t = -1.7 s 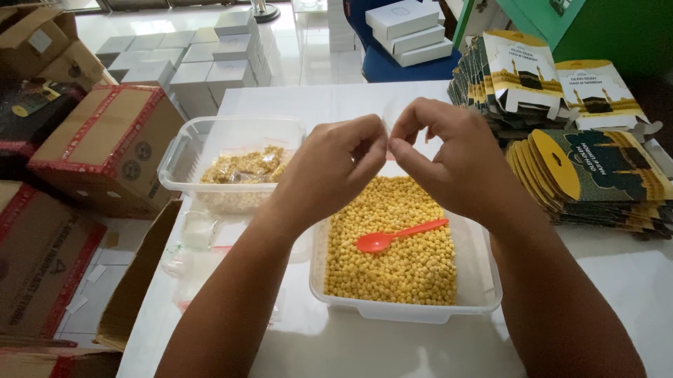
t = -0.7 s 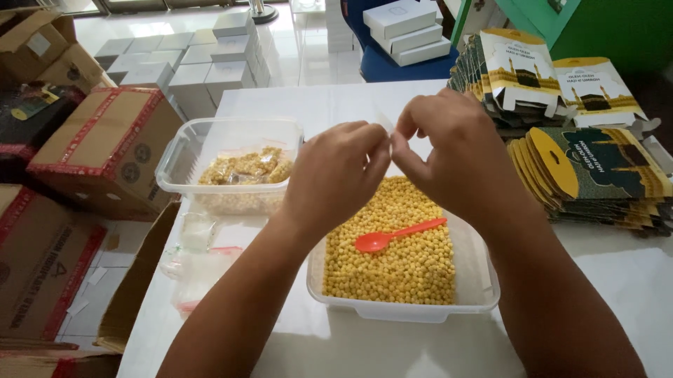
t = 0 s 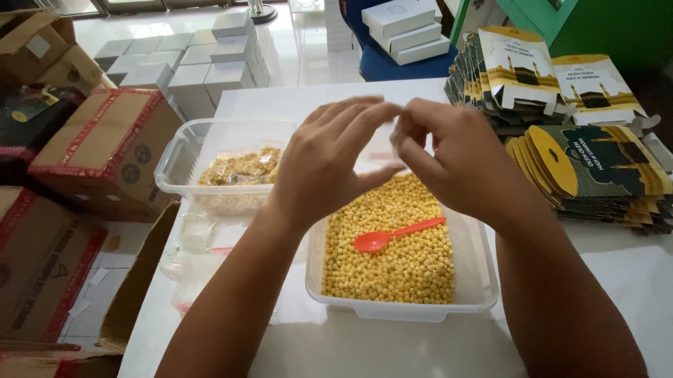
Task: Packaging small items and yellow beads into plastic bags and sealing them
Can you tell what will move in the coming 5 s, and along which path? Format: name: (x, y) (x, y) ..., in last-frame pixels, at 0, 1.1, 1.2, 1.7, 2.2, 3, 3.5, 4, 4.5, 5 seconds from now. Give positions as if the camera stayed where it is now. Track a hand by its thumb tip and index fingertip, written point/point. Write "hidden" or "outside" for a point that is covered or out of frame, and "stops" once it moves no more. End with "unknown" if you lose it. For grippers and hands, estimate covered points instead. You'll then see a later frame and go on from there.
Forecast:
small clear zip bag: (393, 136) (393, 156) (390, 158) (382, 139) (377, 141) (378, 139) (377, 150) (383, 161) (382, 163) (381, 168)
red plastic spoon: (394, 233) (394, 233) (394, 233) (394, 233) (379, 237) (376, 242) (408, 198) (448, 145) (437, 148) (433, 148)
left hand: (407, 165)/(398, 114) (413, 163)/(405, 139) (415, 163)/(402, 145) (397, 152)/(385, 126) (392, 155)/(384, 124) (393, 149)/(384, 126) (398, 162)/(388, 136) (405, 184)/(397, 152) (406, 184)/(394, 154) (400, 185)/(399, 154)
right hand: (397, 136)/(403, 152) (400, 151)/(420, 162) (397, 150)/(410, 157) (407, 201)/(413, 216) (396, 234)/(404, 231) (386, 228)/(397, 237) (424, 194)/(434, 199) (466, 140)/(480, 145) (446, 144)/(468, 152) (443, 143)/(465, 148)

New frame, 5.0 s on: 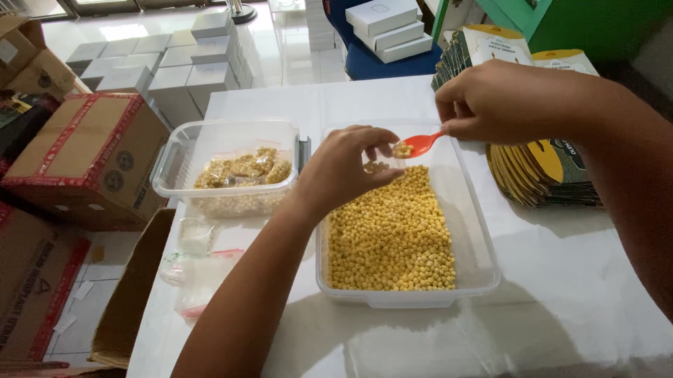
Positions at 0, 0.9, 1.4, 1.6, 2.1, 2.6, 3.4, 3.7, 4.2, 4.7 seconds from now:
small clear zip bag: (382, 160) (381, 142) (365, 116) (365, 115) (369, 122) (373, 144) (383, 150) (381, 152) (381, 152) (385, 135)
red plastic spoon: (432, 138) (441, 107) (385, 225) (379, 242) (393, 213) (449, 116) (432, 133) (426, 134) (427, 134) (446, 106)
left hand: (401, 175)/(398, 145) (398, 151)/(392, 126) (372, 116)/(364, 99) (377, 122)/(369, 99) (381, 122)/(376, 104) (400, 156)/(394, 128) (404, 165)/(399, 136) (405, 168)/(403, 133) (409, 164)/(398, 139) (399, 147)/(392, 131)
right hand: (441, 133)/(462, 137) (476, 109)/(477, 103) (392, 211)/(404, 215) (383, 230)/(399, 235) (403, 200)/(404, 207) (467, 112)/(476, 118) (445, 127)/(466, 130) (440, 126)/(454, 128) (445, 121)/(461, 126) (499, 104)/(499, 112)

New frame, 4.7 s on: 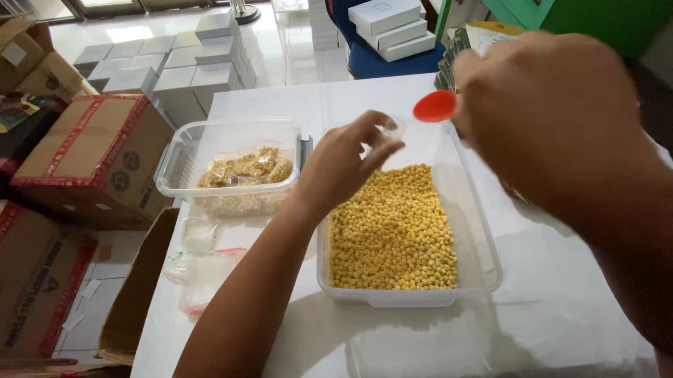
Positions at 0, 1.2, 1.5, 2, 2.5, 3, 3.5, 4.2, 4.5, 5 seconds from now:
small clear zip bag: (387, 133) (373, 114) (374, 125) (381, 141) (385, 147) (384, 149) (379, 130) (366, 219) (366, 219) (346, 220)
red plastic spoon: (447, 104) (403, 217) (423, 193) (452, 137) (441, 120) (442, 121) (432, 155) (395, 233) stops
left hand: (400, 145)/(394, 130) (390, 123)/(383, 100) (392, 132)/(388, 113) (402, 151)/(394, 122) (406, 159)/(394, 134) (406, 161)/(393, 136) (395, 137)/(378, 128) (388, 123)/(373, 136) (385, 124)/(368, 140) (390, 130)/(370, 150)
right hand: (501, 102)/(501, 109) (414, 207)/(422, 213) (435, 190)/(449, 196) (464, 135)/(479, 140) (452, 117)/(470, 125) (452, 118)/(473, 122) (446, 151)/(461, 156) (398, 193)/(404, 189) (362, 214)/(358, 202) (347, 233)/(341, 223)

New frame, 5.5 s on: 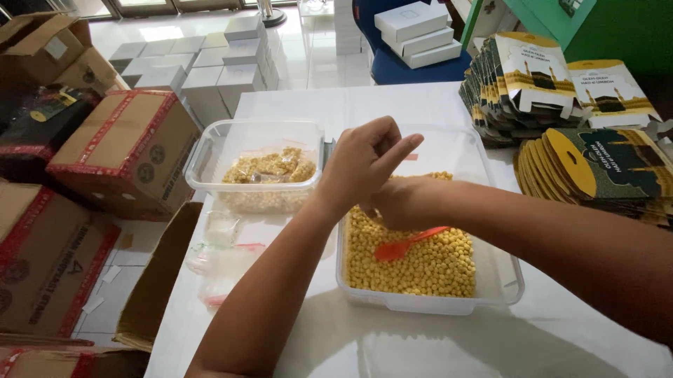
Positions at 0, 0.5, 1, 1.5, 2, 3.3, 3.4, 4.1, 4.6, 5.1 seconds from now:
small clear zip bag: (370, 213) (420, 178) (427, 155) (422, 144) (416, 155) (419, 148) (423, 151) (417, 155) (413, 138) (412, 116)
left hand: (419, 137)/(396, 156) (418, 130)/(409, 137) (430, 175)/(418, 168) (435, 163)/(422, 153) (419, 133)/(416, 140) (415, 131)/(411, 136) (418, 134)/(414, 138) (412, 138)/(404, 144) (412, 127)/(402, 128) (417, 131)/(408, 114)
right hand: (398, 208)/(405, 205) (433, 171)/(424, 170) (437, 156)/(428, 148) (433, 138)/(433, 136) (426, 142)/(427, 142) (430, 133)/(433, 136) (428, 135)/(431, 141) (432, 142)/(436, 146) (428, 129)/(432, 135) (434, 105)/(442, 140)

